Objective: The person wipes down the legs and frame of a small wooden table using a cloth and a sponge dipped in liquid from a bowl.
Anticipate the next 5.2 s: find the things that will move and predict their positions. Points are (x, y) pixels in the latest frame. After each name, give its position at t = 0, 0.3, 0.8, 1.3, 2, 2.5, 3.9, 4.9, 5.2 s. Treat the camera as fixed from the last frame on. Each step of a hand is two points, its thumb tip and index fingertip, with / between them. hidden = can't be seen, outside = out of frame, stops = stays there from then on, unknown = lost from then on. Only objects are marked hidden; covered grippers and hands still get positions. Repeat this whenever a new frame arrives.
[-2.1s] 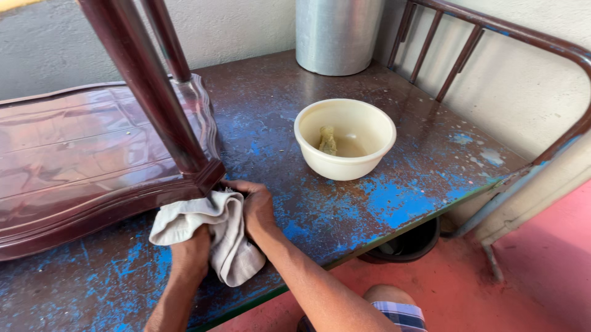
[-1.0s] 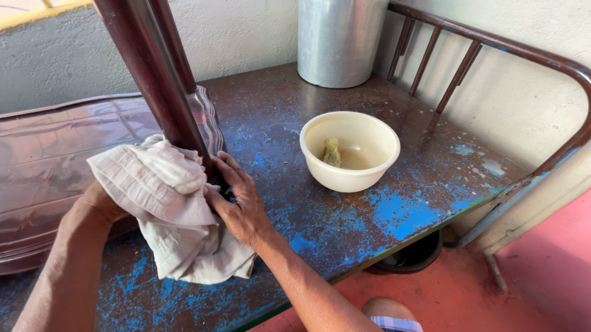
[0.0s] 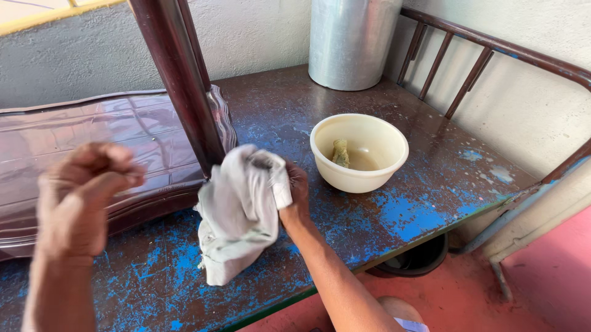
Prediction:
white cloth: (240, 210) (229, 234) (213, 217) (225, 206) (225, 215) (228, 215) (248, 220) (224, 218) (245, 188)
left hand: (134, 174)/(123, 159) (214, 211)/(219, 203) (162, 165)/(168, 170) (165, 152)/(166, 158) (198, 163)/(191, 167) (196, 162)/(188, 167) (191, 170)/(195, 161) (195, 184)/(200, 155) (176, 157)/(197, 158)
right hand: (272, 164)/(261, 159) (243, 183)/(233, 173) (253, 170)/(251, 149) (225, 168)/(225, 158) (238, 164)/(244, 163) (246, 167)/(251, 170) (289, 177)/(294, 175) (221, 147)/(237, 131) (214, 81)/(205, 58)

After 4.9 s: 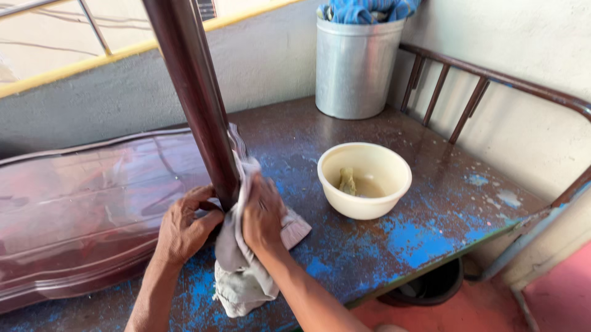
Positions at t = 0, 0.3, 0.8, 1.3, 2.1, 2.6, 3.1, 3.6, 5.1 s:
white cloth: (242, 244) (262, 217) (240, 209) (255, 221) (210, 159) (221, 213) (233, 237) (237, 233) (191, 216)
left hand: (216, 213)/(221, 187) (199, 189)/(217, 189) (189, 179)/(219, 186) (153, 172)/(210, 177) (148, 174)/(203, 183) (163, 177)/(206, 182) (161, 173)/(200, 181) (153, 172)/(205, 184) (146, 197)/(171, 193)
right hand: (240, 180)/(253, 164) (237, 129)/(228, 108) (232, 188)/(240, 147) (212, 196)/(198, 181) (145, 66)/(120, 26) (174, 118)/(145, 78) (191, 197)/(173, 170) (197, 202)/(189, 185) (234, 165)/(244, 141)

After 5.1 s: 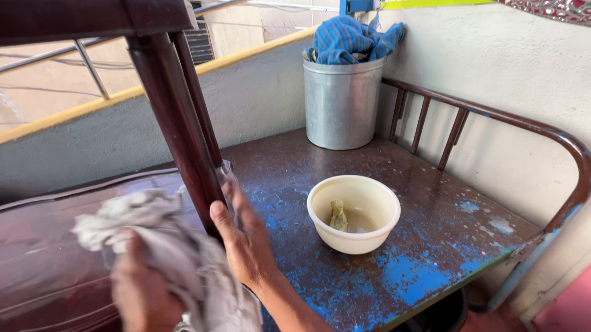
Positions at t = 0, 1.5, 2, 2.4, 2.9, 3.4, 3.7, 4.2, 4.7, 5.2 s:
white cloth: (175, 254) (208, 264) (180, 232) (168, 239) (204, 284) (196, 300) (203, 309) (189, 315) (190, 303) (173, 301)
left hand: (127, 237)/(156, 230) (175, 175)/(201, 177) (169, 198)/(182, 191) (164, 200)/(174, 190) (180, 196)/(191, 190) (178, 251)/(175, 251) (197, 249)/(197, 241) (206, 261)/(206, 259) (200, 255)/(197, 241) (151, 264)/(146, 254)
right hand: (217, 203)/(229, 176) (203, 245)/(211, 224) (221, 231)/(225, 217) (210, 242)/(235, 209) (212, 239)/(234, 200) (216, 237)/(226, 209) (220, 242)/(227, 219) (225, 238)/(232, 218) (225, 236)/(235, 218) (232, 226)/(240, 210)

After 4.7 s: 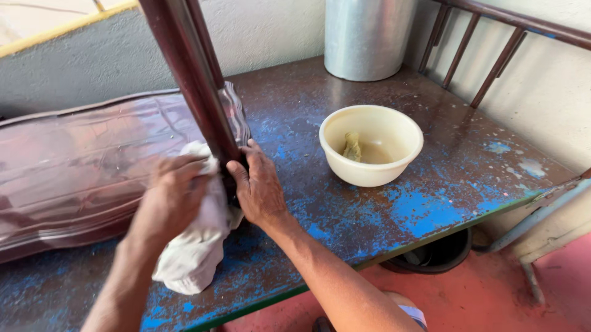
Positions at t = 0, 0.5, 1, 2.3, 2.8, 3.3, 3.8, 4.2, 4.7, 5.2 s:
white cloth: (199, 226) (183, 224) (203, 222) (178, 251) (116, 262) (151, 248) (215, 203) (221, 220) (201, 232) (197, 232)
small dark red wooden table: (102, 161) (102, 161) (114, 146) (178, 122) (151, 143) (169, 150) (130, 152) (136, 152) (136, 151) (116, 155)
left hand: (206, 183)/(203, 169) (159, 189)/(154, 179) (207, 164)/(213, 150) (189, 192)/(198, 177) (109, 221)/(106, 205) (131, 172)/(134, 177) (139, 215)/(74, 192) (117, 223)/(82, 223) (83, 239)/(47, 239) (75, 257)/outside
right hand: (231, 165)/(242, 149) (239, 156)/(247, 142) (210, 183)/(242, 148) (181, 212)/(205, 174) (115, 274)/(148, 196) (163, 221)/(150, 221) (204, 171)/(202, 155) (206, 174)/(191, 145) (169, 213)/(161, 189) (156, 219)/(143, 205)

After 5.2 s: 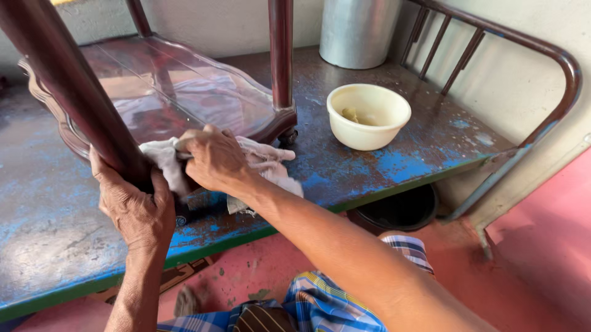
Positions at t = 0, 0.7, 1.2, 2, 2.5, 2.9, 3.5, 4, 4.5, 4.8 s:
white cloth: (235, 166) (259, 115) (265, 138) (308, 171) stops
small dark red wooden table: (166, 101) (150, 108) (161, 106) (164, 110) stops
yellow-green sponge: (350, 115) (350, 115) (350, 115) (350, 115) (352, 117) (346, 125) (357, 113) (353, 111) (320, 94) (241, 115)
left hand: (152, 169)/(95, 148) (142, 170)/(119, 169) (156, 166)/(104, 155) (274, 153)/(260, 123) (331, 164)/(326, 144) (369, 131)/(369, 102) (365, 126)/(362, 93) (326, 128)/(317, 90) (219, 136)/(205, 109) (190, 132)/(176, 126)
right hand: (197, 158)/(185, 146) (230, 113)/(222, 116) (270, 129)/(249, 114) (278, 156)/(281, 142) (364, 139)/(346, 113) (347, 130)/(347, 121) (364, 112)/(359, 109) (358, 112)/(356, 106) (323, 91)/(323, 74) (230, 125)/(222, 107)

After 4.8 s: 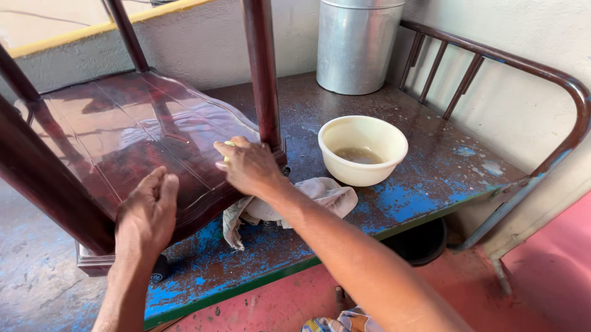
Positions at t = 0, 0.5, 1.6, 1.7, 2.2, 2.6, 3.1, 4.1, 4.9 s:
small dark red wooden table: (143, 143) (143, 143) (155, 141) (161, 145) (158, 140) (177, 140) (171, 135) (177, 137) (181, 140)
yellow-green sponge: (230, 152) hidden (171, 188) (135, 219) (143, 209) (129, 246) (165, 227) (173, 232) (206, 221)
left hand: (171, 176)/(160, 168) (170, 167)/(162, 163) (53, 228)/(85, 245) (54, 228)/(93, 239) (97, 218)/(108, 218) (95, 220)/(117, 219) (113, 214)/(124, 227) (146, 212)/(156, 204) (151, 221)/(168, 211)
right hand: (217, 164)/(209, 145) (205, 179)/(193, 166) (171, 194)/(153, 199) (152, 210)/(130, 213) (159, 209)/(139, 207) (158, 253)/(117, 242) (191, 230)/(156, 225) (176, 249)/(161, 231) (207, 232)/(201, 217)

